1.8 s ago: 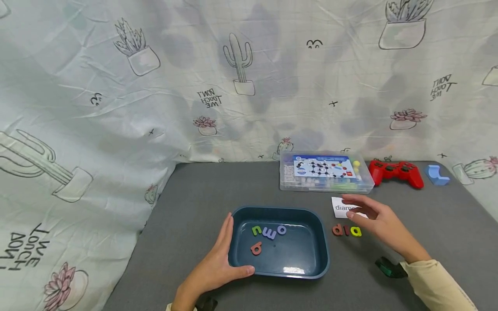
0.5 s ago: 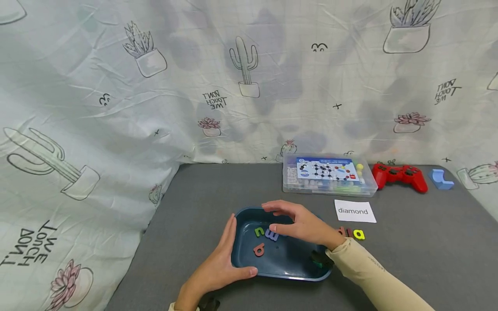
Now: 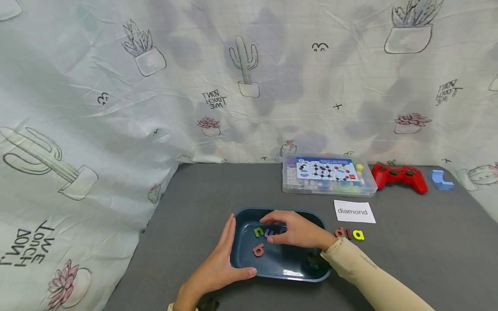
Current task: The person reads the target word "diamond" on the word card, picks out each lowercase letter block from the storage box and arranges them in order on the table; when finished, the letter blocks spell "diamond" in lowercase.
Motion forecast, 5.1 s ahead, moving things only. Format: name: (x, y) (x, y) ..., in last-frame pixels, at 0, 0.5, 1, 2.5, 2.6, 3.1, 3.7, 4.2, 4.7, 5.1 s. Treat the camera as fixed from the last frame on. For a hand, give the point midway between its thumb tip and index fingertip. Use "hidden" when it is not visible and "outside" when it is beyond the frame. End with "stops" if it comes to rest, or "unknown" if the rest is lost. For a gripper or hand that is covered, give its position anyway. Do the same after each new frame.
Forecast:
purple letter m block: (270, 233) (271, 235) (272, 237) (271, 231) (272, 230) (288, 228) (316, 228) (333, 228) (348, 230) (360, 230)
right hand: (262, 233) (265, 242) (269, 245) (264, 235) (266, 234) (283, 232) (311, 231) (330, 230) (346, 229) (358, 230)

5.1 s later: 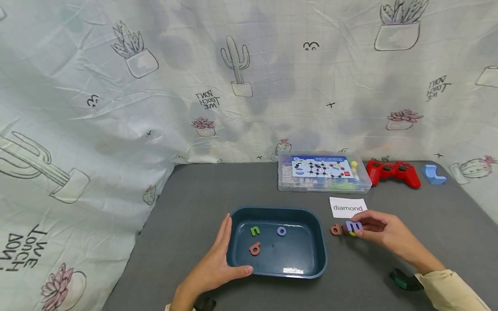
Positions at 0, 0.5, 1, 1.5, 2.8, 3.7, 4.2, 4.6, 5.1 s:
purple letter m block: (354, 226) (366, 227) (369, 230) stops
right hand: (352, 227) (365, 230) (367, 232) (366, 234) (366, 230) (339, 193) (301, 196) (274, 207) (266, 221)

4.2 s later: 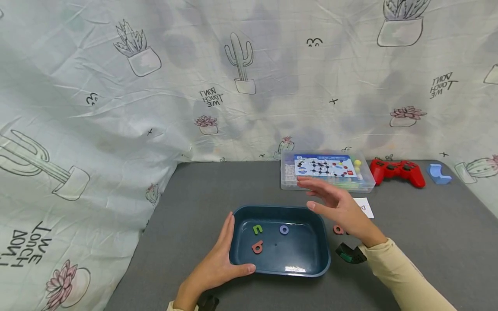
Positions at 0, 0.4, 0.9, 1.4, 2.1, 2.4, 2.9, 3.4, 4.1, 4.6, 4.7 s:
purple letter o block: (284, 230) (284, 230) (284, 230) (284, 230) (279, 242) (278, 243) (275, 242) (271, 230) (280, 224) (304, 220) (310, 220)
right hand: (304, 194) (277, 205) (268, 220) (266, 228) (274, 243) (273, 247) (273, 246) (267, 236) (276, 229) (300, 225) (306, 224)

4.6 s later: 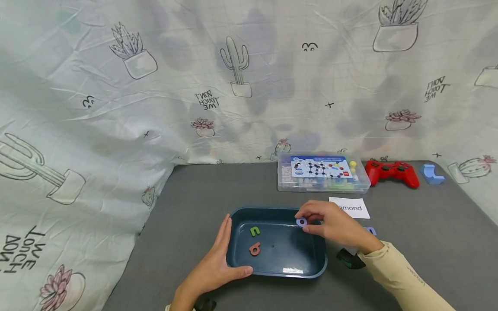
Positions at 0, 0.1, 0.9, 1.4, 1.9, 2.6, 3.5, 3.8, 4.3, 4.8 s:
purple letter o block: (301, 221) (307, 222) (345, 225) (365, 228) (376, 230) (381, 230) stops
right hand: (297, 227) (303, 225) (342, 228) (362, 232) (372, 233) (379, 234) (379, 233) (380, 233) (379, 225) (371, 199)

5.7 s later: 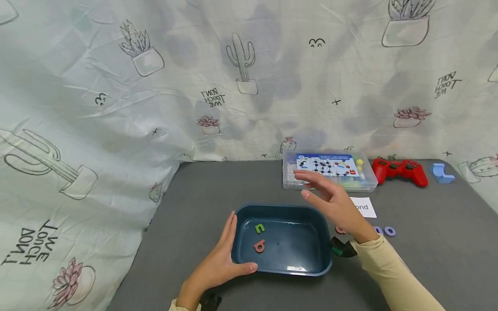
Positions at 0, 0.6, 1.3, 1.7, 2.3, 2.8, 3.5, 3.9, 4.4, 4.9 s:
green letter n block: (260, 228) (260, 228) (260, 228) (260, 228) (261, 231) (265, 233) (266, 220) (277, 215) (297, 215) (317, 217)
right hand: (298, 186) (258, 199) (246, 218) (250, 227) (255, 238) (261, 240) (258, 227) (271, 219) (293, 219) (313, 221)

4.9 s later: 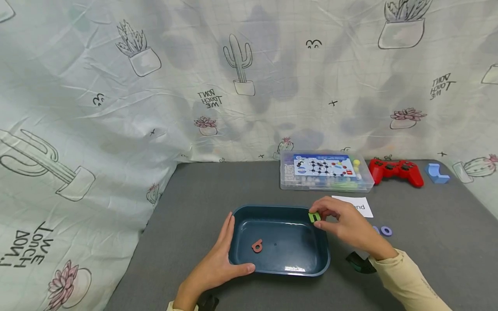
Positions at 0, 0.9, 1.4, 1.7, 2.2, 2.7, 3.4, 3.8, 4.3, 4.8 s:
green letter n block: (314, 218) (362, 210) (382, 215) (392, 219) (401, 227) stops
right hand: (310, 222) (358, 213) (378, 219) (389, 223) (400, 231) (396, 232) (399, 231) (399, 227) (393, 198) (352, 182)

